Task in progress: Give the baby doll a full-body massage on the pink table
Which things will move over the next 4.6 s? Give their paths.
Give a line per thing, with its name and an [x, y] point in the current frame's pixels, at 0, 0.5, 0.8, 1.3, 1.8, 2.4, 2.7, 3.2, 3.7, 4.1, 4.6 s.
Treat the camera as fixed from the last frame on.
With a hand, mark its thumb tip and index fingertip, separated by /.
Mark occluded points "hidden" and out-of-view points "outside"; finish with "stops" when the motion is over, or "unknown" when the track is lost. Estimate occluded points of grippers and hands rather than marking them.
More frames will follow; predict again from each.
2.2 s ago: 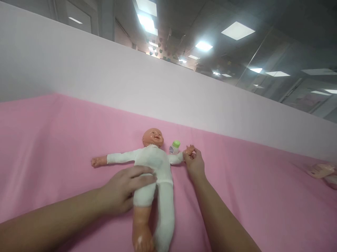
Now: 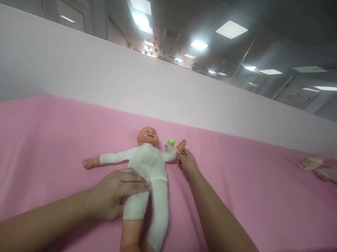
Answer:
baby doll with white cloth body: [148, 166] [149, 165] [138, 166] [136, 164] [136, 165] [134, 166] [135, 164] [136, 164] [136, 165] [135, 166] [137, 164]
left hand: [137, 202]/[154, 192] [128, 187]/[142, 179] [115, 165]/[118, 168] [126, 156]/[122, 163] [127, 156]/[116, 149] [124, 159]/[135, 146] [126, 158]/[127, 142] [125, 159]/[118, 151] [127, 159]/[129, 142] [128, 162]/[135, 146] [126, 159]/[120, 154]
right hand: [176, 153]/[176, 151] [175, 163]/[175, 158] [158, 173]/[150, 168] [127, 223]/[114, 198] [146, 200]/[138, 186] [142, 187]/[141, 163] [132, 199]/[138, 171] outside/[116, 247] [131, 210]/[132, 187] [138, 182]/[140, 162] [114, 251]/[125, 222]

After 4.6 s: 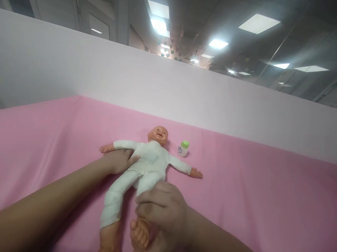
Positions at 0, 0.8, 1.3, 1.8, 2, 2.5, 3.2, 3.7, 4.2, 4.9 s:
left hand: [140, 157]/[135, 151] [143, 162]/[148, 143] [142, 160]/[147, 143] [139, 157]/[135, 153] [139, 158]/[132, 155] [143, 162]/[151, 145] [138, 157]/[139, 147] [138, 157]/[129, 159] [136, 159]/[142, 140] [137, 159]/[135, 147]
right hand: [127, 246]/[138, 219] [138, 229]/[145, 195] [156, 175]/[162, 155] outside/[139, 236] outside/[133, 243] [137, 217]/[145, 186] [138, 220]/[146, 193] outside/[131, 241] [145, 208]/[150, 185] [147, 196]/[155, 177]

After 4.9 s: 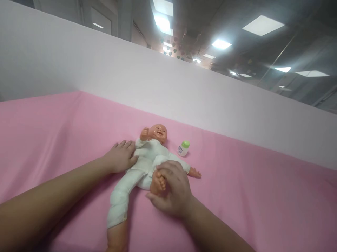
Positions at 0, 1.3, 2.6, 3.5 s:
left hand: [137, 157]/[136, 145] [142, 162]/[150, 145] [137, 158]/[147, 141] [138, 157]/[131, 155]
right hand: [148, 195]/[156, 176] [155, 181]/[152, 168] [142, 211]/[144, 192] outside/[137, 241]

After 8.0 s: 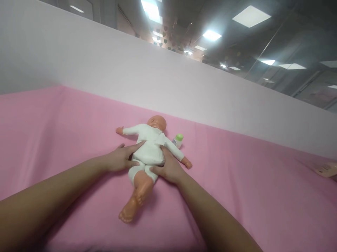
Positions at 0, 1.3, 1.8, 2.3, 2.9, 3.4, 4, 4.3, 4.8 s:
baby doll with white cloth body: [150, 147] [153, 147] [149, 151] [149, 151] [149, 151] [148, 159] [146, 167] stops
left hand: [141, 163]/[145, 144] [145, 165]/[149, 153] [146, 175]/[150, 165] [145, 161]/[139, 161] [149, 162]/[150, 157] [146, 168]/[149, 167] [147, 160]/[139, 170] [146, 165]/[150, 161] [147, 165]/[150, 158]
right hand: [152, 169]/[159, 145] [154, 166]/[158, 154] [154, 171]/[152, 175] [152, 167]/[151, 160] [150, 165]/[149, 159] [158, 163]/[156, 168] [151, 169]/[152, 171] [156, 164]/[153, 158] [153, 164]/[149, 156]

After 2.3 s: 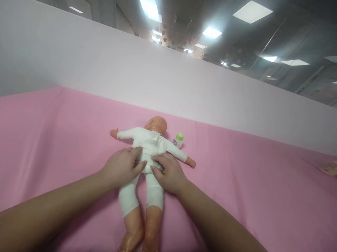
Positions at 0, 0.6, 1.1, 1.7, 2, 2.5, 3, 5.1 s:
baby doll with white cloth body: [149, 150] [149, 151] [148, 159] [146, 167] [146, 166] [146, 167] [146, 168] [180, 163]
left hand: [145, 161]/[139, 161] [150, 162]/[150, 157] [146, 168]/[149, 168] [147, 160]/[139, 171] [146, 165]/[150, 161] [147, 166]/[151, 158] [147, 166]/[153, 154] [191, 181]/[192, 153]
right hand: [153, 167]/[151, 160] [150, 165]/[150, 159] [158, 163]/[156, 168] [151, 169]/[152, 172] [156, 164]/[153, 158] [154, 164]/[150, 156] [154, 163]/[150, 153] [185, 149]/[170, 142]

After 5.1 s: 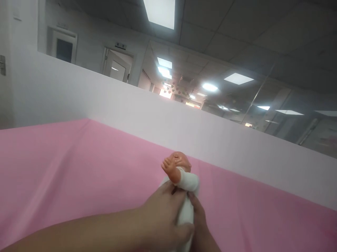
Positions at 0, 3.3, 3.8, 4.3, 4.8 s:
baby doll with white cloth body: [179, 206] [163, 206] [156, 201] [151, 201] [148, 202]
left hand: [189, 229]/[191, 197] [158, 181]/[158, 187] [154, 180]/[151, 189] unknown

